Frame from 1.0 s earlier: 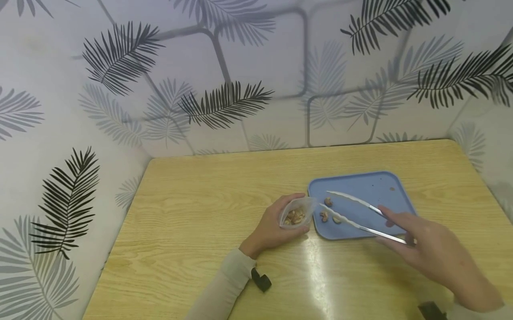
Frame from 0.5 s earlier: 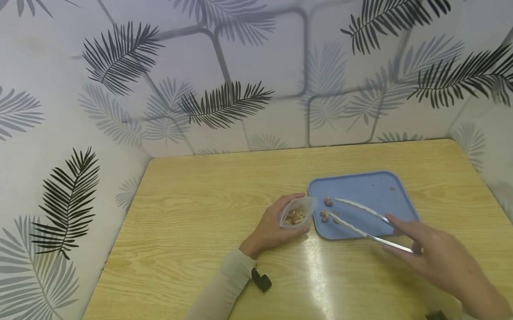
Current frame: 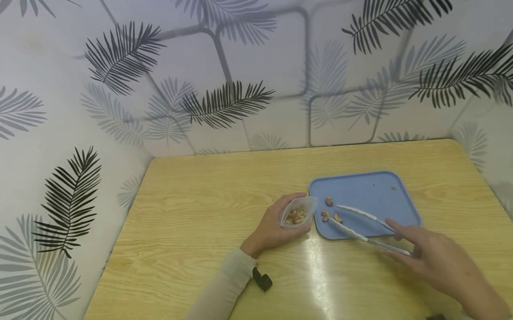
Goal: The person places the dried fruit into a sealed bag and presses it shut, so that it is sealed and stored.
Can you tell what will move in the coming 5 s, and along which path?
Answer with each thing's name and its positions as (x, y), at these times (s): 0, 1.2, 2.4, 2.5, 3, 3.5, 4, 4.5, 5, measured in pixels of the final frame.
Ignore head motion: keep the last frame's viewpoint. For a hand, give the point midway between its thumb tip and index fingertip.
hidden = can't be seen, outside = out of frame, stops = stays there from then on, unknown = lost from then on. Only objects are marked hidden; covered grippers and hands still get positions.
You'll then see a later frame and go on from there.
metal tongs with white tips: (385, 235) (381, 223) (363, 222) (365, 222) (375, 215) (377, 218) stops
brown cashew nut: (337, 218) (337, 204) hidden hidden hidden hidden hidden hidden hidden
right hand: (377, 232) (377, 223) (356, 219) (357, 219) (364, 213) (367, 215) stops

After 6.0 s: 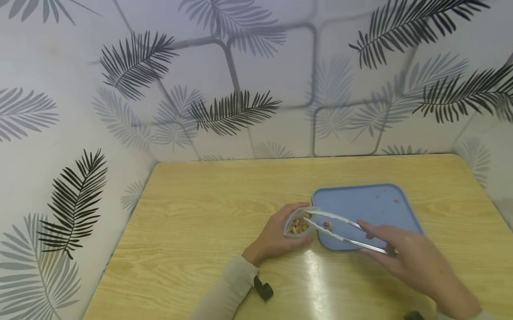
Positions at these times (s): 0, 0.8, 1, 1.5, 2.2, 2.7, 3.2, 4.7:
metal tongs with white tips: (361, 236) (370, 236) (375, 238) (378, 241) (380, 246) (378, 247) (382, 242) (364, 240)
right hand: (353, 232) (362, 233) (365, 233) (370, 237) (370, 240) (368, 241) (373, 238) (356, 234)

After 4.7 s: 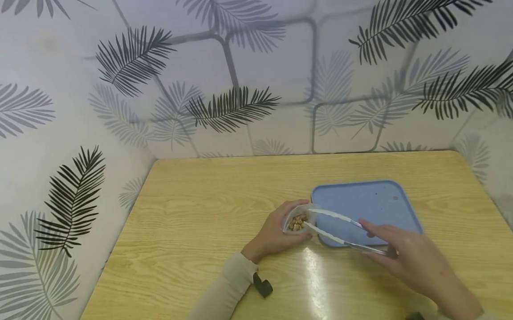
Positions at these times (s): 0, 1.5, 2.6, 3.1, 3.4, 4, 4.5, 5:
metal tongs with white tips: (363, 237) (438, 216) (446, 216) stops
clear zip bag of dried fruit: (299, 221) (299, 221) (299, 221) (299, 219) (294, 214) (298, 215) (303, 226) (311, 233)
left hand: (306, 214) (306, 214) (306, 214) (306, 212) (302, 206) (307, 204) (311, 214) (318, 224)
right hand: (355, 232) (420, 214) (432, 211) (444, 203) (425, 197) (343, 198) (325, 213) (334, 216)

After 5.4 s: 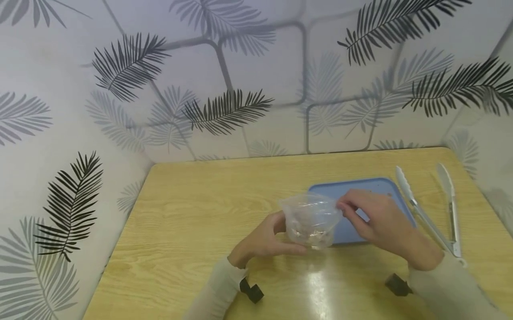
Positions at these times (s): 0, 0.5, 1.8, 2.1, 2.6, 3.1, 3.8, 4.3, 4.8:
clear zip bag of dried fruit: (311, 221) (313, 212) (332, 210) (328, 193) (334, 213) (332, 221) (319, 212) (319, 217) (320, 222)
left hand: (305, 227) (299, 224) (297, 236) (297, 208) (306, 198) (305, 206) (289, 197) (288, 193) (292, 195)
right hand: (334, 205) (340, 196) (358, 178) (357, 181) (355, 189) (353, 191) (332, 235) (342, 244) (338, 246)

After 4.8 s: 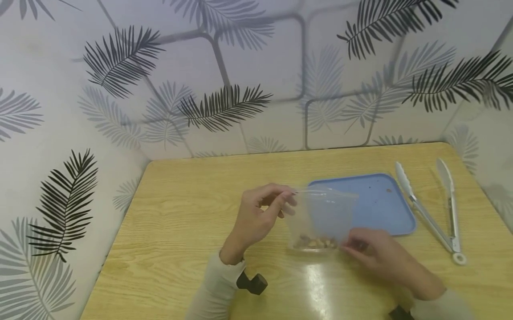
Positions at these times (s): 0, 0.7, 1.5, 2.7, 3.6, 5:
clear zip bag of dried fruit: (319, 220) (316, 216) (315, 220) (317, 226) (317, 233) (292, 239)
left hand: (291, 193) (292, 196) (293, 202) (309, 211) (308, 216) (262, 205)
right hand: (337, 243) (332, 197) (331, 200) (319, 212) (317, 218) (308, 202)

